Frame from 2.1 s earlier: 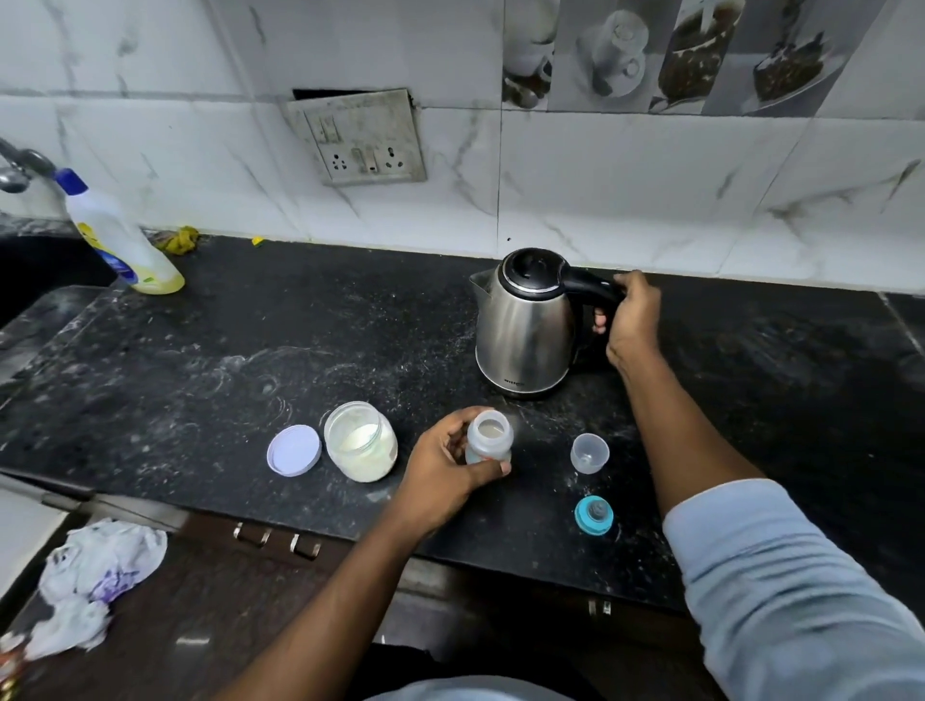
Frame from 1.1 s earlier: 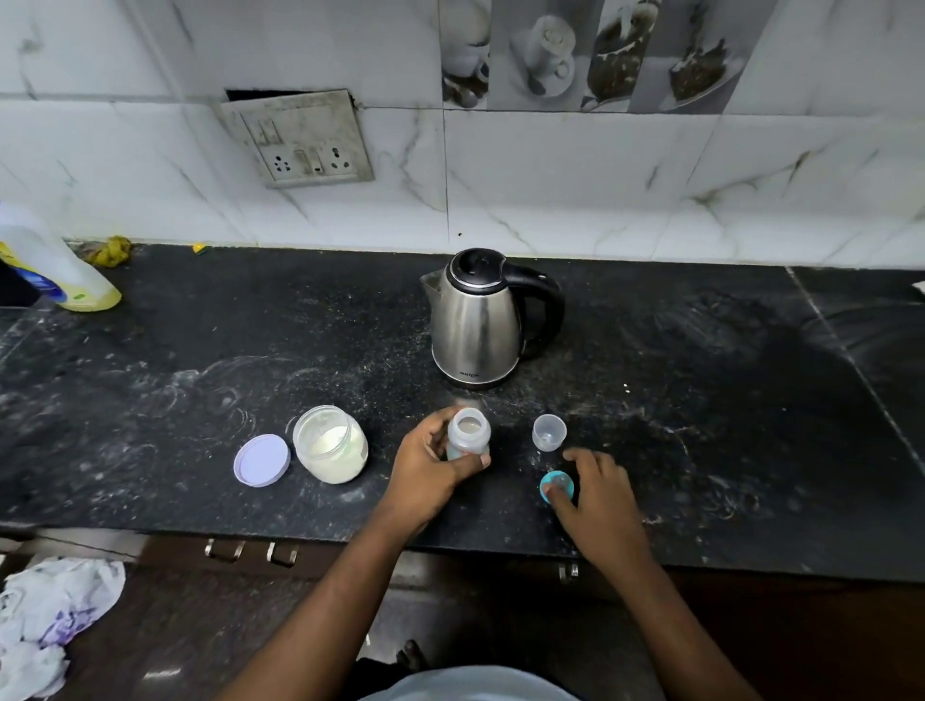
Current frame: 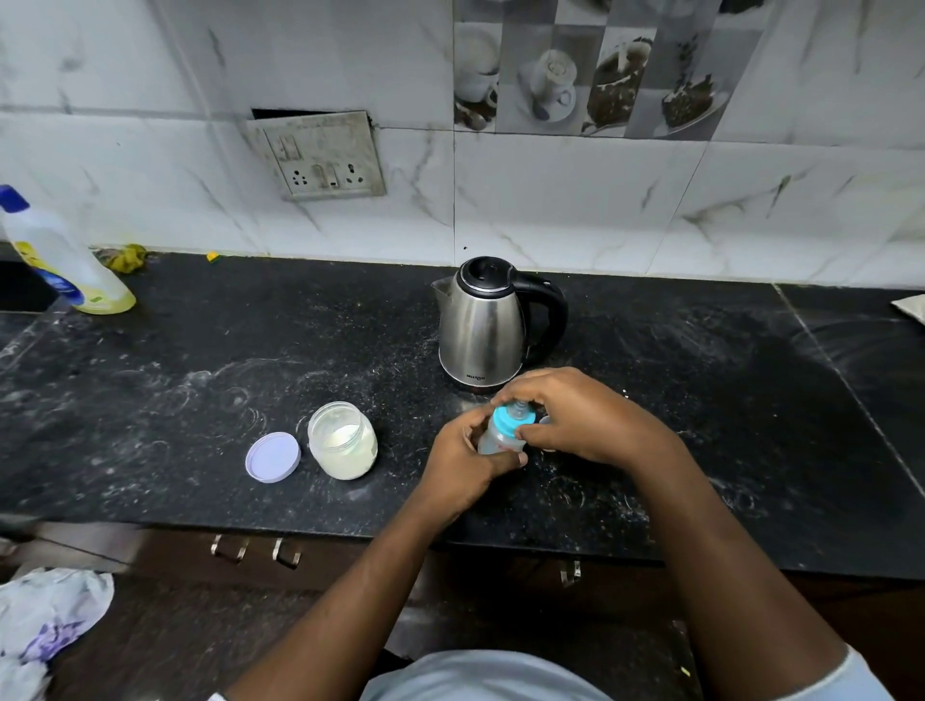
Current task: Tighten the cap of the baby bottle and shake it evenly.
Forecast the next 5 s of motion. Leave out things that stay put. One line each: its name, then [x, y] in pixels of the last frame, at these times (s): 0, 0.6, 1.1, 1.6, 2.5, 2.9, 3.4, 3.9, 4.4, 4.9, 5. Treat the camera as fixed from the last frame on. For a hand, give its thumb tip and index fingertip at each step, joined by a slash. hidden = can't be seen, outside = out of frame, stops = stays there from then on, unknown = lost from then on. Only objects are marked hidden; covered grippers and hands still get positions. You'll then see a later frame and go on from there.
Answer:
clear baby bottle with blue print: [500, 441] [496, 433] [508, 423] [508, 419] [520, 428] [516, 433] [523, 445] [519, 447] [520, 430] [513, 429] [512, 429]
blue screw ring with nipple: [512, 419] [502, 399] [513, 381] [496, 365] [522, 374] [509, 379] [519, 385] [521, 397] [511, 373] stops
left hand: [524, 459]/[515, 416] [515, 451]/[504, 399] [527, 425]/[494, 354] [509, 378]/[494, 340] [528, 387]/[513, 335] [540, 390]/[530, 377] [565, 400]/[548, 394] [557, 411]/[543, 409] [558, 382]/[536, 391] [555, 387]/[531, 383] [553, 388]/[531, 380]
right hand: [519, 429]/[493, 403] [532, 377]/[525, 357] [506, 446]/[512, 410] [496, 441]/[518, 406] [544, 417]/[493, 425] [537, 407]/[489, 428] [541, 418]/[501, 434] [534, 412]/[497, 426] [540, 409]/[514, 419] [513, 410]/[491, 436] [511, 409]/[486, 432]

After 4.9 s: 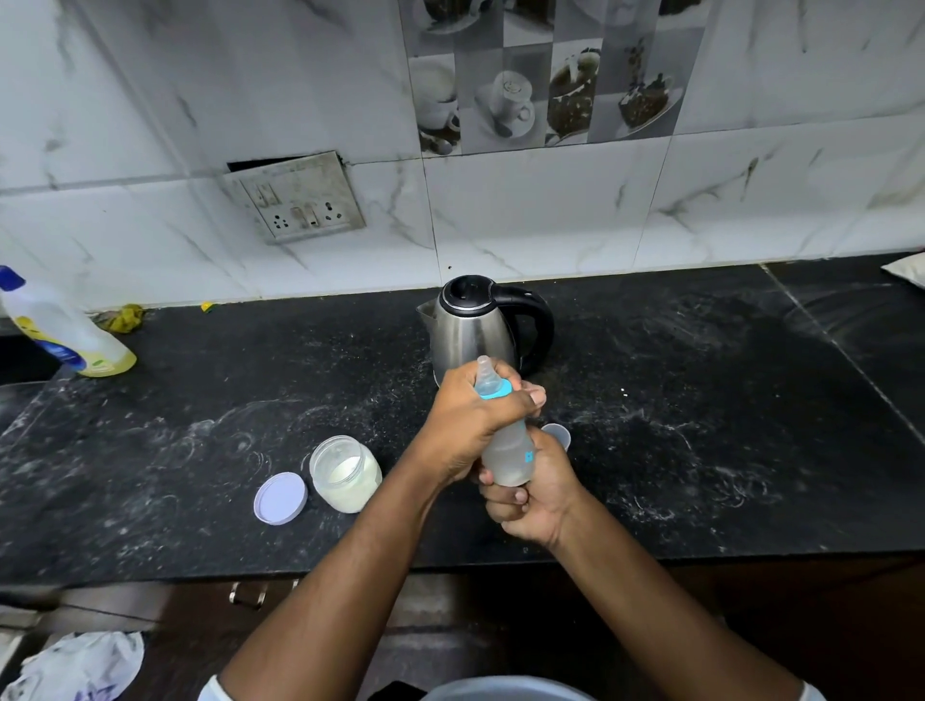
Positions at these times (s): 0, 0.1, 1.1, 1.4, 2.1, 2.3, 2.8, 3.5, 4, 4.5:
clear baby bottle with blue print: [506, 445] [505, 444] [494, 463] [496, 458] [502, 450] [507, 450] [496, 456] [483, 474] [502, 450] [535, 424]
blue screw ring with nipple: [491, 386] [486, 387] [493, 421] [503, 422] [511, 416] [517, 413] [497, 406] [478, 417] [521, 404] [568, 387]
clear plastic bottle cap: [555, 438] [555, 438] [542, 393] [529, 389] [520, 396] [526, 393] [498, 386] [472, 398] [524, 385] [577, 373]
left hand: [540, 399]/[516, 397] [539, 400]/[516, 395] [520, 454]/[498, 423] [526, 454]/[507, 411] [542, 443]/[486, 364] [549, 442]/[489, 357] [516, 425]/[479, 369] [444, 377]/[521, 403] [460, 480]/[465, 463] [471, 528]/[440, 485]
right hand: [506, 425]/[484, 454] [504, 425]/[481, 451] [531, 408]/[543, 374] [523, 404]/[503, 368] [519, 419]/[498, 388] [513, 416]/[513, 399] [510, 362]/[487, 359] [474, 455]/[479, 371] [512, 435]/[535, 366] [546, 420]/[575, 363]

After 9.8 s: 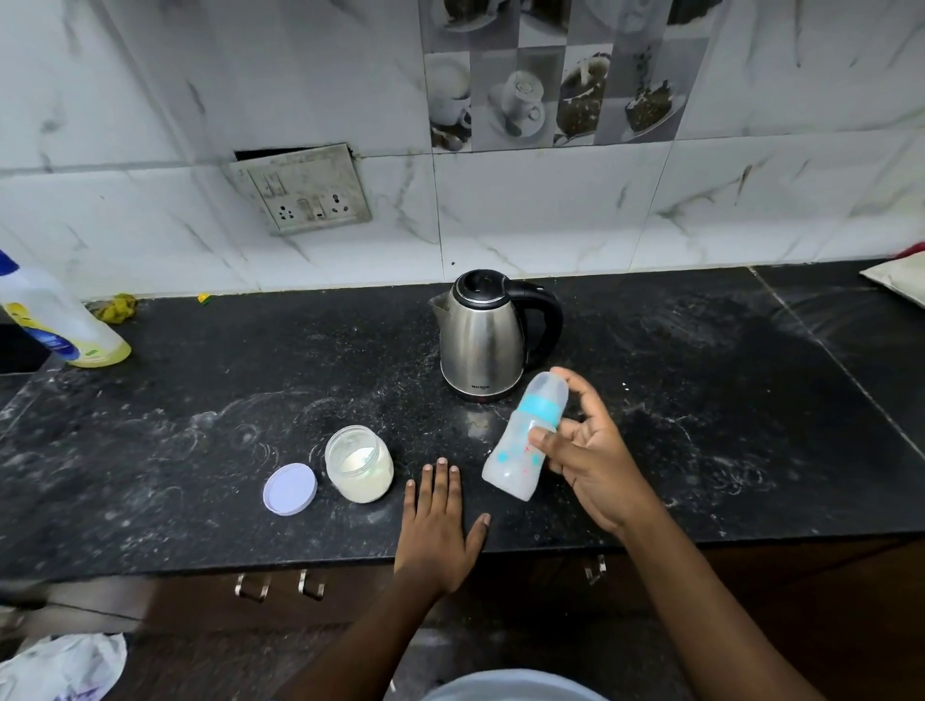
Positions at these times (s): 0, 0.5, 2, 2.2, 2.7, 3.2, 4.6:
clear baby bottle with blue print: [517, 457] [520, 458] [527, 447] [536, 433] [532, 443] [536, 432] [535, 446]
blue screw ring with nipple: [539, 409] [538, 408] [544, 396] [561, 385] [550, 393] [562, 386] [554, 396]
clear plastic bottle cap: [548, 390] [547, 389] [551, 376] [571, 368] [559, 373] [571, 368] [563, 377]
right hand: [530, 434]/[548, 377] [535, 434]/[552, 373] [539, 421]/[558, 356] [554, 410]/[576, 352] [549, 414]/[567, 352] [552, 407]/[577, 351] [547, 419]/[570, 361]

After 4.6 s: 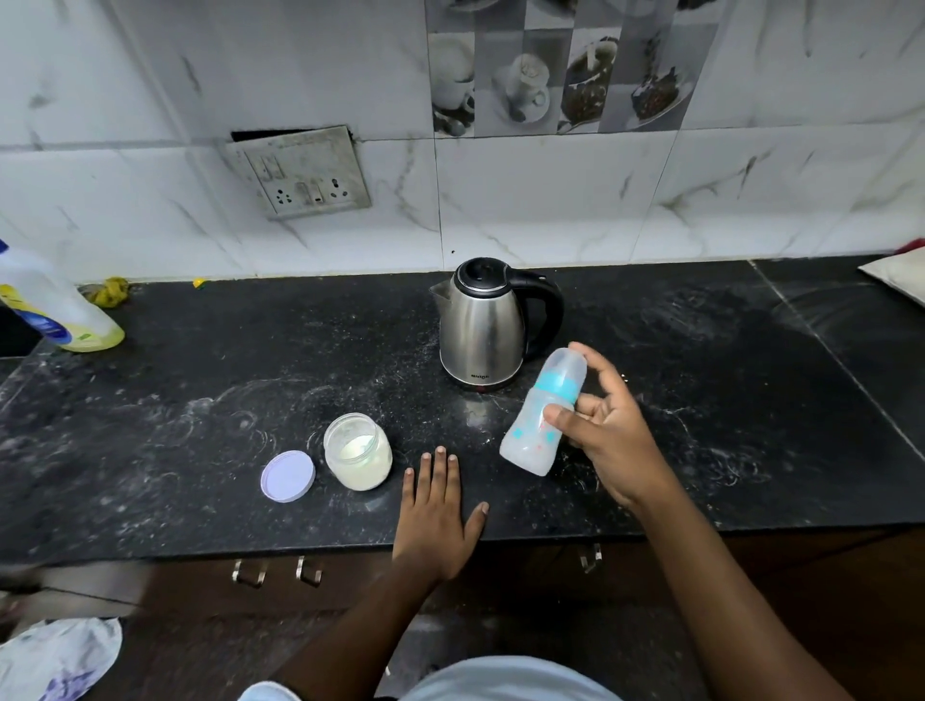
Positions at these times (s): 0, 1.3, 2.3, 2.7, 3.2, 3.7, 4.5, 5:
clear baby bottle with blue print: [536, 435] [548, 417] [541, 445] [542, 420] [538, 443] [534, 448] [537, 432] [548, 417]
blue screw ring with nipple: [556, 386] [581, 378] [559, 396] [576, 383] [559, 393] [552, 399] [564, 387] [577, 372]
clear plastic bottle cap: [565, 367] [594, 362] [566, 379] [590, 370] [567, 375] [559, 380] [574, 368] [588, 355]

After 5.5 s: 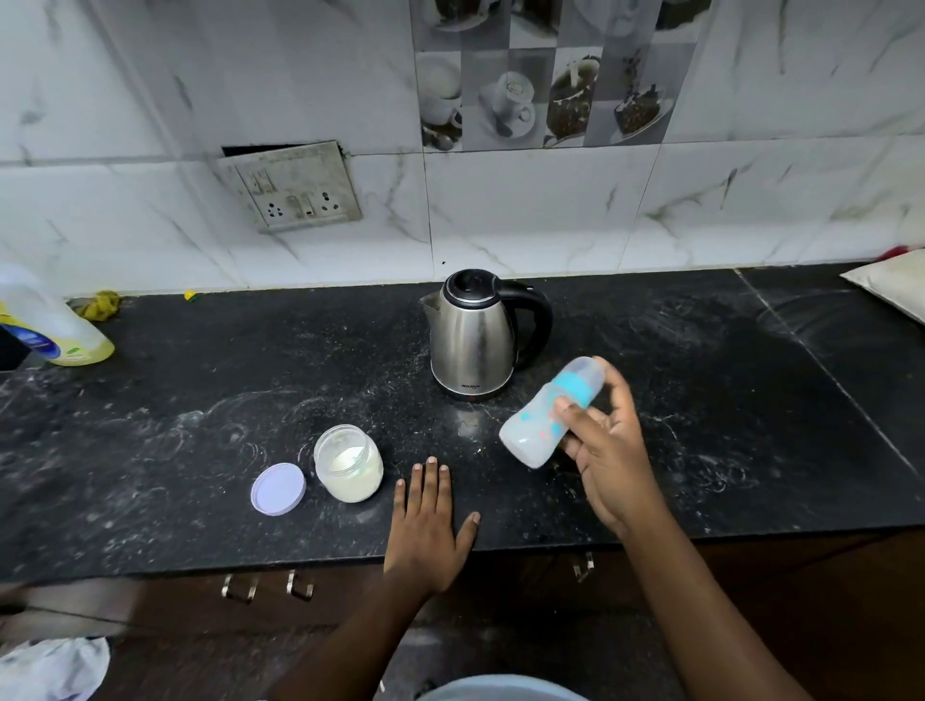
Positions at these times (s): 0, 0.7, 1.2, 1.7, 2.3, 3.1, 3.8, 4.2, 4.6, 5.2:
clear baby bottle with blue print: [539, 428] [535, 429] [533, 418] [536, 425] [522, 458] [537, 420] [545, 419] [534, 430] [515, 465] [496, 454]
blue screw ring with nipple: [572, 389] [567, 387] [571, 379] [569, 384] [540, 408] [569, 381] [575, 379] [561, 384] [528, 415] [498, 437]
clear plastic bottle cap: [585, 373] [580, 369] [586, 363] [583, 368] [549, 387] [581, 365] [586, 364] [570, 367] [534, 393] [500, 424]
right hand: [552, 414]/[578, 364] [549, 413]/[574, 363] [546, 406]/[578, 356] [550, 410]/[575, 361] [532, 435]/[551, 371] [549, 410]/[571, 359] [557, 408]/[576, 358] [547, 412]/[565, 362] [520, 443]/[537, 375] [490, 458]/[504, 409]

